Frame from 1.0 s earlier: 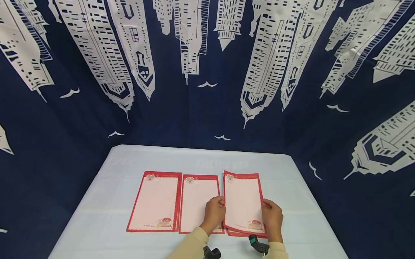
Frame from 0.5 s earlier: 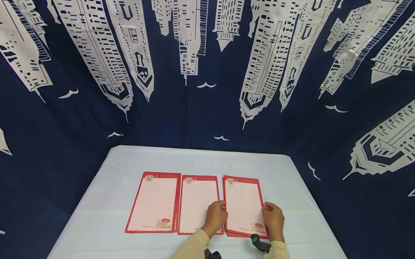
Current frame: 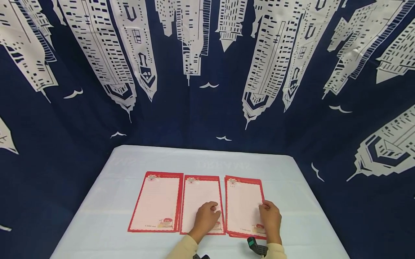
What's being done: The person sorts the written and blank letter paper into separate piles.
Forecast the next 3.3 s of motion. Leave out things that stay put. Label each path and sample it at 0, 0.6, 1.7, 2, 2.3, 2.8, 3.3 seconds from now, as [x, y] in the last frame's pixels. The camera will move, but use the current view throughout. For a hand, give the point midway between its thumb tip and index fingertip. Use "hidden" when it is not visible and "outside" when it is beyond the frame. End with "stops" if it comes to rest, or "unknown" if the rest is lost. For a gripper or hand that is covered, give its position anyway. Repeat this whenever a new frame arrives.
red-bordered letter paper sheet: [203, 203] [203, 204] [202, 207] [205, 207] [203, 203] [182, 197] [163, 200]
left hand: [223, 208] [195, 206] [187, 205] [189, 204] [186, 200] [166, 195] [145, 197]
right hand: [266, 204] [226, 205] [224, 203] [227, 202] [226, 198] [207, 192] [187, 194]

